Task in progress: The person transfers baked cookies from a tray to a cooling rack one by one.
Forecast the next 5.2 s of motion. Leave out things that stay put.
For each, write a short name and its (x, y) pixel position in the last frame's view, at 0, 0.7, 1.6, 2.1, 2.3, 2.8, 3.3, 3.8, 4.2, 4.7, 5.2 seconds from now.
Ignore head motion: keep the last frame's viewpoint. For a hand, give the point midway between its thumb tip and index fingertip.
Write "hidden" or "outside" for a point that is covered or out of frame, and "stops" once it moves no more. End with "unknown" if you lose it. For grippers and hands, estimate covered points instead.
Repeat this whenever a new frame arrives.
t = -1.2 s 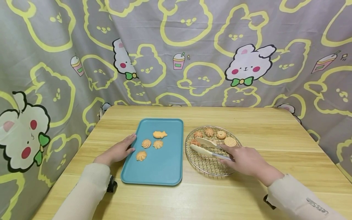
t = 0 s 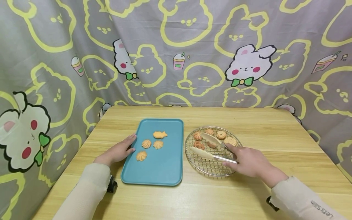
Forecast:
metal tongs with cream tips: (216, 151) (213, 151) (192, 151) (179, 154) (174, 154) (165, 158) (163, 160) (160, 159) (158, 158) (158, 158) (162, 156)
right hand: (225, 155) (221, 155) (198, 153) (185, 156) (180, 157) (171, 160) (168, 161) (165, 161) (162, 160) (162, 161) (167, 158)

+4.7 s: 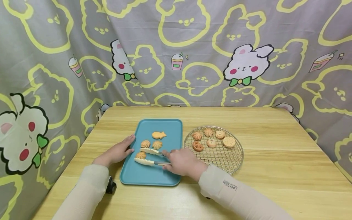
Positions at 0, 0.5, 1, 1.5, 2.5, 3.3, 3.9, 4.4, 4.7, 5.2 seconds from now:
metal tongs with cream tips: (157, 158) (161, 156) (172, 153) (182, 151) (207, 154) (230, 156) (244, 159) (251, 162) stops
golden ridged flower cookie: (141, 156) (143, 152) (153, 148) (164, 144) (188, 144) (209, 147) (221, 149) (229, 153) stops
right hand: (162, 161) (166, 158) (177, 157) (189, 155) (215, 157) (238, 161) (251, 165) (259, 169) (261, 169) (261, 167)

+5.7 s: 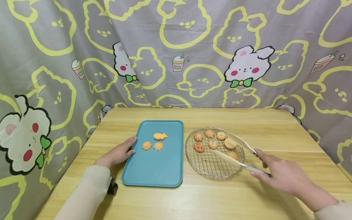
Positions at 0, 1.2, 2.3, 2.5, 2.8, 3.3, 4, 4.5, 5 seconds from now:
metal tongs with cream tips: (245, 157) (216, 150) (187, 151) (185, 150) (182, 150) (178, 150) (175, 148) (176, 148) (179, 142)
golden ridged flower cookie: (158, 146) (158, 146) (158, 146) (158, 146) (158, 146) (158, 146) (158, 145) (158, 145) (159, 136)
right hand: (253, 162) (223, 153) (193, 153) (190, 152) (187, 152) (182, 151) (179, 150) (180, 150) (184, 145)

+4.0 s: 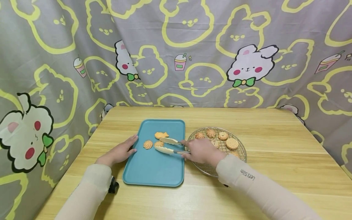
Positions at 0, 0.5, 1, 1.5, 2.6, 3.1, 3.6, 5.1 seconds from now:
metal tongs with cream tips: (177, 148) (177, 148) (180, 142) (190, 138) (210, 140) (221, 143) (229, 147) (242, 158)
golden ridged flower cookie: (159, 145) (159, 144) (160, 136) (168, 132) (190, 132) (199, 134) (207, 139) (218, 151)
right hand: (180, 149) (181, 150) (186, 145) (195, 142) (218, 144) (229, 146) (237, 151) (251, 161)

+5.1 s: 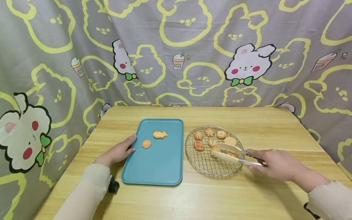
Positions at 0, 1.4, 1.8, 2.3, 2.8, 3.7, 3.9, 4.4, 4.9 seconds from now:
metal tongs with cream tips: (240, 156) (219, 148) (210, 146) (198, 142) (190, 140) (177, 136) (175, 137) stops
right hand: (249, 160) (227, 150) (218, 147) (205, 144) (196, 141) (182, 137) (180, 137) stops

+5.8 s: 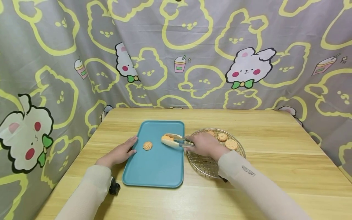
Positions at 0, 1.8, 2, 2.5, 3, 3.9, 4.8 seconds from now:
metal tongs with cream tips: (180, 142) (211, 149) (215, 150) (227, 154) (238, 159) (247, 168) (250, 167)
fish-shaped cookie: (168, 139) (193, 142) (197, 143) (207, 147) (216, 152) (224, 163) (226, 164)
right hand: (185, 144) (218, 152) (223, 153) (234, 157) (246, 163) (257, 171) (261, 171)

